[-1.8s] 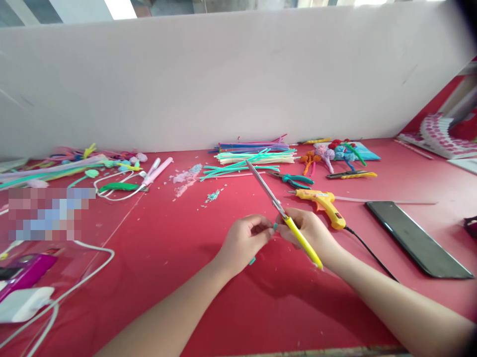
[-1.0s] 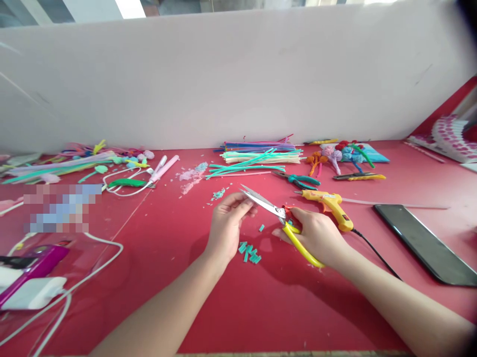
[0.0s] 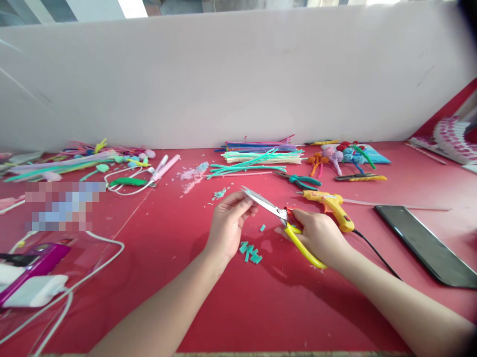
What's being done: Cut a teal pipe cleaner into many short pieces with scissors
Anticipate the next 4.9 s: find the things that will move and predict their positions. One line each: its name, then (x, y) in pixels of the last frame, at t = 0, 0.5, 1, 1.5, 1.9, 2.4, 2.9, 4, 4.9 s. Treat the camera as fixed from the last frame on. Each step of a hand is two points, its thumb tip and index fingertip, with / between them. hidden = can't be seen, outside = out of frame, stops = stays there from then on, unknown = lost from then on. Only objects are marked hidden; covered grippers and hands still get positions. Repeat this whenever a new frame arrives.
yellow-handled scissors: (285, 218) (290, 216) (298, 213) (292, 216) (284, 219) (284, 220) (284, 220) (302, 211) (298, 215)
short teal pipe cleaner piece: (248, 194) (263, 204) (284, 225) (265, 208) (248, 195) (247, 194) (246, 194) (271, 212) (278, 219)
left hand: (251, 201)/(251, 197) (264, 209)/(266, 208) (284, 228)/(285, 233) (269, 214)/(268, 216) (248, 201)/(250, 199) (249, 201)/(250, 198) (248, 200)/(250, 197) (272, 216)/(273, 218) (279, 223)/(278, 225)
right hand: (282, 228)/(297, 230) (284, 223)/(296, 230) (289, 226)/(290, 229) (285, 227)/(298, 230) (281, 229)/(295, 228) (282, 230)/(295, 230) (282, 229)/(298, 231) (289, 221)/(288, 223) (287, 226)/(295, 230)

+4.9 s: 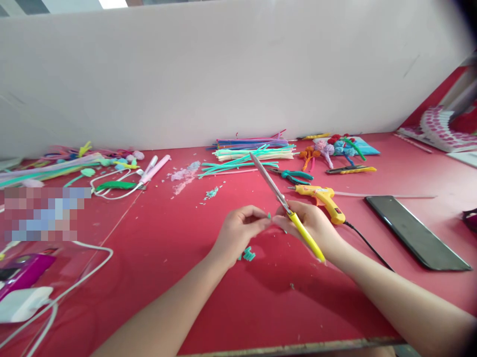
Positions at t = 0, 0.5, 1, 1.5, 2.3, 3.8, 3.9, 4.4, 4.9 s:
yellow-handled scissors: (289, 211) (275, 216) (275, 216) (276, 216) (290, 205) (277, 217) stops
short teal pipe cleaner piece: (269, 216) (238, 194) (237, 193) (237, 193) (273, 221) (240, 194) stops
left hand: (270, 220)/(269, 222) (240, 201)/(240, 196) (239, 201)/(238, 196) (239, 200)/(239, 195) (272, 225)/(272, 229) (245, 200)/(246, 199) (242, 199)/(244, 199) stops

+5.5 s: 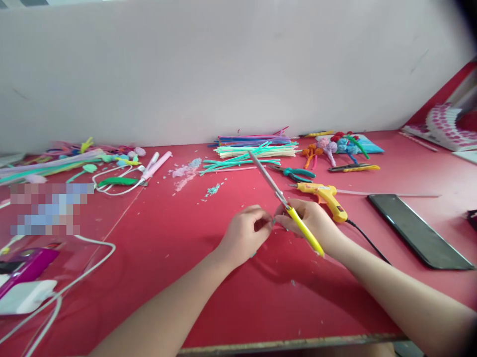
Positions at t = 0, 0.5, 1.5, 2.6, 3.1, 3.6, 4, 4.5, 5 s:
yellow-handled scissors: (288, 207) (293, 199) (284, 209) (280, 214) (281, 212) (276, 213) (276, 214) (276, 215) (281, 211)
short teal pipe cleaner piece: (256, 222) (256, 222) (273, 221) (273, 223) (249, 194) (239, 192) (238, 192) (238, 191) (252, 196)
left hand: (270, 223)/(273, 227) (254, 206)/(255, 212) (272, 222)/(273, 227) (271, 227)/(275, 229) (251, 199)/(250, 198) (242, 196)/(244, 194) (241, 196)/(243, 194) (241, 196)/(243, 194) (252, 201)/(255, 202)
right hand: (281, 220)/(283, 222) (293, 206)/(301, 213) (280, 224)/(285, 227) (279, 225)/(288, 227) (277, 221)/(290, 220) (275, 221)/(287, 220) (275, 222)/(287, 221) (276, 223)/(288, 222) (277, 218)/(290, 223)

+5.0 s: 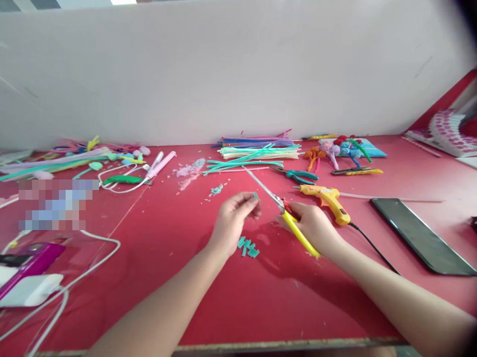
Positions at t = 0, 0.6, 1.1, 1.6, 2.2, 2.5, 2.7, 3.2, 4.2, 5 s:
yellow-handled scissors: (284, 212) (293, 208) (281, 212) (278, 215) (279, 216) (280, 216) (281, 213) (293, 206) (280, 214) (280, 215)
short teal pipe cleaner piece: (256, 196) (280, 219) (249, 194) (241, 192) (242, 192) (242, 192) (249, 194) (279, 220) (242, 192) (242, 191)
left hand: (257, 201)/(259, 202) (280, 224)/(281, 227) (252, 199)/(251, 198) (245, 198)/(246, 196) (246, 197)/(247, 195) (245, 196)/(246, 196) (253, 200)/(254, 200) (280, 221)/(283, 229) (246, 198)/(248, 197) (246, 197)/(248, 194)

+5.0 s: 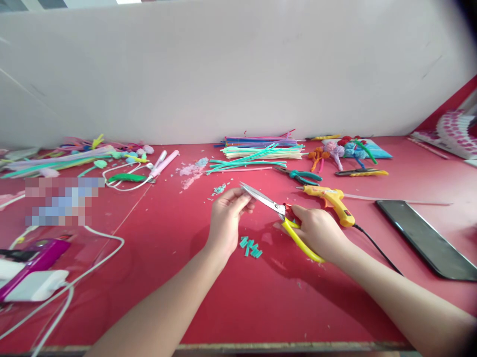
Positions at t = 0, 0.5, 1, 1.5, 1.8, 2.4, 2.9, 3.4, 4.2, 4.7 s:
yellow-handled scissors: (284, 215) (292, 210) (302, 205) (290, 214) (284, 215) (284, 214) (286, 213) (292, 212) (298, 210) (300, 211)
short teal pipe cleaner piece: (246, 190) (264, 199) (284, 218) (259, 196) (248, 191) (246, 190) (248, 190) (273, 209) (279, 217) (283, 220)
left hand: (251, 196)/(252, 194) (265, 204)/(267, 206) (283, 220)/(285, 225) (261, 201)/(260, 199) (252, 196)/(253, 193) (250, 195)/(252, 192) (251, 196)/(251, 194) (274, 212)/(272, 214) (280, 222)/(280, 225) (285, 224)/(286, 228)
right hand: (282, 224)/(296, 226) (287, 217)/(295, 223) (291, 220)/(294, 223) (283, 223)/(298, 224) (281, 225)/(295, 225) (282, 223)/(295, 223) (285, 220)/(300, 225) (287, 220)/(294, 222) (289, 223)/(289, 225) (289, 223)/(290, 225)

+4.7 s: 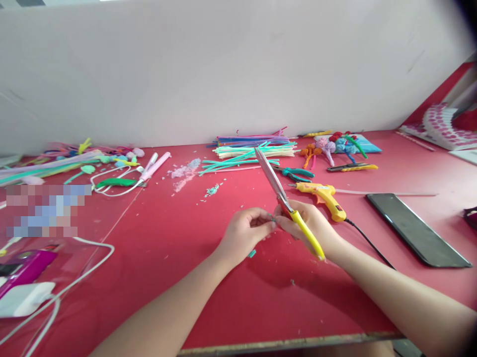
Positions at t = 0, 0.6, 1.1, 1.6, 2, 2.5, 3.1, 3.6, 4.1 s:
yellow-handled scissors: (291, 209) (292, 200) (286, 202) (283, 214) (283, 213) (280, 212) stops
short teal pipe cleaner piece: hidden (237, 242) (238, 242) (266, 225) (272, 227) (253, 200) (239, 193) (236, 188) (237, 188)
left hand: (276, 223)/(277, 227) (243, 209)/(243, 210) (233, 239)/(240, 240) (261, 226)/(261, 226) (273, 230)/(272, 233) (255, 205)/(254, 204) (243, 198)/(245, 196) (239, 195)/(240, 192) (240, 195)/(241, 192)
right hand: (281, 221)/(282, 224) (293, 205)/(300, 212) (291, 207)/(295, 211) (279, 223)/(281, 228) (278, 225)/(279, 230) (276, 221)/(290, 222) stops

